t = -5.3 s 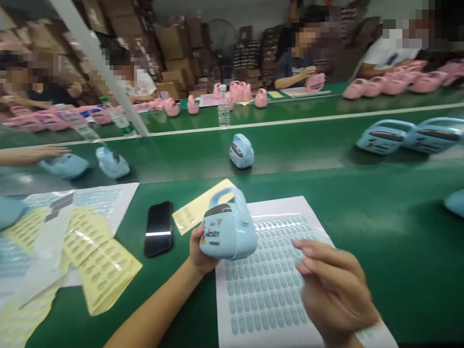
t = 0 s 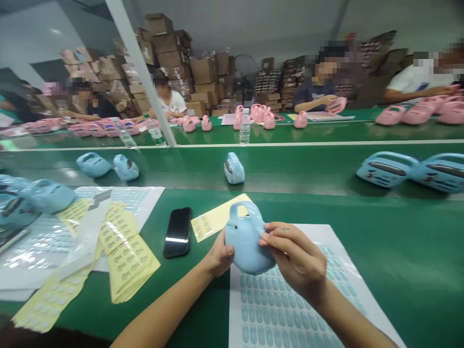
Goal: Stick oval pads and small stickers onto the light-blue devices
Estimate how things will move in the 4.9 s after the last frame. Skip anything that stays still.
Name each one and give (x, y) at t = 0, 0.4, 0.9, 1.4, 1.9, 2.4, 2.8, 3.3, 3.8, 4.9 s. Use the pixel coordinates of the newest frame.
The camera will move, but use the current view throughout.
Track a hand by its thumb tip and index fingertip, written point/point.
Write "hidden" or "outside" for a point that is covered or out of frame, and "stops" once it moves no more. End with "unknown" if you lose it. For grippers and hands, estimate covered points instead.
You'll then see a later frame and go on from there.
light-blue Mickey device: (249, 240) (245, 236) (243, 231) (223, 227) (163, 200) (160, 200) (160, 201) (176, 202) (176, 203) (172, 203)
left hand: (236, 249)/(250, 224) (230, 240)/(248, 224) (234, 225)/(258, 229) (190, 210)/(222, 204) (132, 202)/(161, 185) (133, 203)/(161, 186) (138, 205)/(159, 188) (159, 202)/(178, 191) (160, 203)/(180, 191) (154, 206)/(172, 192)
right hand: (271, 239)/(262, 242) (258, 247)/(252, 232) (240, 194)/(231, 200) (225, 182)/(218, 189) (203, 219)/(203, 221) (201, 226)/(204, 227) (205, 210)/(209, 210) (189, 207)/(193, 206) (190, 202)/(194, 203) (209, 229)/(210, 229)

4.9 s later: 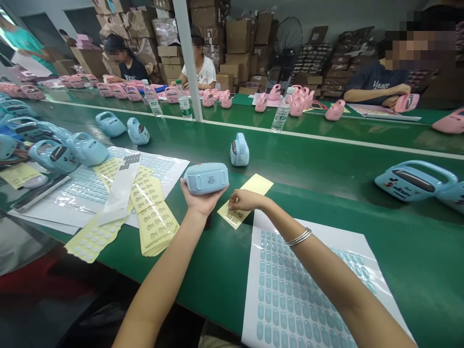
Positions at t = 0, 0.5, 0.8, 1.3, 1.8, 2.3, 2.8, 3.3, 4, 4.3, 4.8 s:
light-blue Mickey device: (207, 178) (204, 177) (199, 176) (197, 175) (197, 175) (233, 192) (276, 152) (267, 152) stops
light-blue Mickey device: (412, 182) (412, 182) (412, 182) (412, 182) (412, 182) (412, 182) (412, 182) (397, 170) (231, 187) (195, 167) (208, 172)
yellow sticker strip: (246, 200) (244, 203) (243, 204) (241, 209) (240, 209) (238, 213) stops
left hand: (182, 176)/(201, 166) (179, 176)/(200, 164) (174, 175)/(195, 163) (172, 175)/(194, 164) (173, 176)/(194, 163) (210, 173)/(233, 175) (219, 181)/(221, 181) (228, 183)/(232, 180) (213, 187)/(217, 166) (175, 168)/(189, 163) (193, 171)/(200, 168)
right hand: (231, 210)/(232, 210) (221, 194)/(225, 199) (237, 191)/(241, 194) (226, 204)/(229, 207) (222, 221)/(224, 219) (229, 167)/(224, 166) (265, 135)/(267, 137) (375, 150)/(384, 145) (233, 145)/(227, 150) (226, 205)/(227, 208) (223, 226)/(224, 226)

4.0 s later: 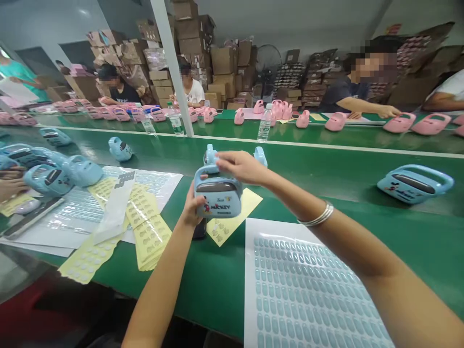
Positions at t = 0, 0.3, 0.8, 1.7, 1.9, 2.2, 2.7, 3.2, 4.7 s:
light-blue Mickey device: (218, 194) (187, 180) (199, 183) (208, 190) (208, 190) (209, 191) (207, 188) (207, 189) (250, 203)
left hand: (203, 196)/(206, 178) (169, 182)/(182, 176) (186, 183)/(192, 181) (194, 182)/(207, 183) (195, 183)/(207, 184) (194, 184)/(207, 184) (191, 182)/(201, 183) (191, 182)/(202, 183) (229, 195)/(242, 198)
right hand: (218, 159)/(214, 163) (218, 213)/(219, 215) (217, 233)/(218, 233) (219, 192)/(222, 193) (219, 189)/(221, 190) (220, 202)/(221, 206) (225, 240)/(225, 242) (226, 230)/(219, 222) (286, 316)/(277, 303)

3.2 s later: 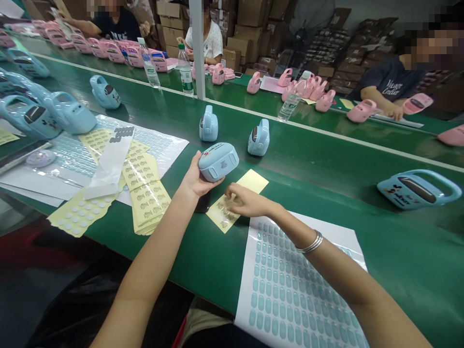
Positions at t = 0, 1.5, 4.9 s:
light-blue Mickey device: (218, 161) (268, 187) (299, 265)
left hand: (199, 150)/(212, 154) (245, 173)/(258, 179) (307, 281)/(288, 221)
right hand: (231, 209)/(224, 200) (287, 305)/(278, 291) (358, 295)/(363, 302)

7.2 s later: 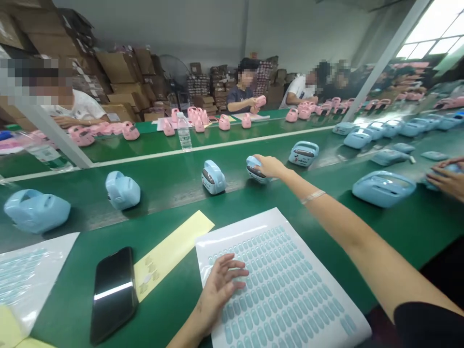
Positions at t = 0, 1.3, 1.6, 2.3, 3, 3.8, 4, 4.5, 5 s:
light-blue Mickey device: (257, 169) hidden hidden (244, 297) (239, 289) (223, 268) (236, 257) (233, 279) (216, 263)
right hand: (258, 166)/(257, 155) (340, 292)/(336, 292) (286, 288)/(286, 286) (278, 284)/(276, 283) (268, 275)/(265, 277) (271, 318)/(239, 235) (287, 242)/(246, 221) (255, 232)/(229, 239) (256, 275)/(258, 271)

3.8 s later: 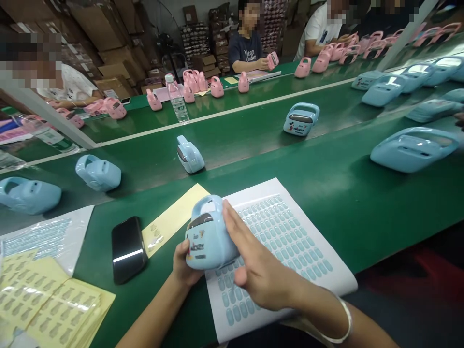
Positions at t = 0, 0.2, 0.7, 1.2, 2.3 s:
light-blue Mickey device: (211, 235) (224, 226) (222, 244) (204, 232) (208, 231)
left hand: (185, 240)/(202, 229) (186, 252)/(205, 214) (219, 298)/(215, 218) (208, 253)/(195, 212) (223, 250)/(197, 219)
right hand: (240, 278)/(224, 206) (272, 211)/(236, 193) (247, 203)/(222, 210) (230, 241)/(234, 238) (206, 242)/(219, 249)

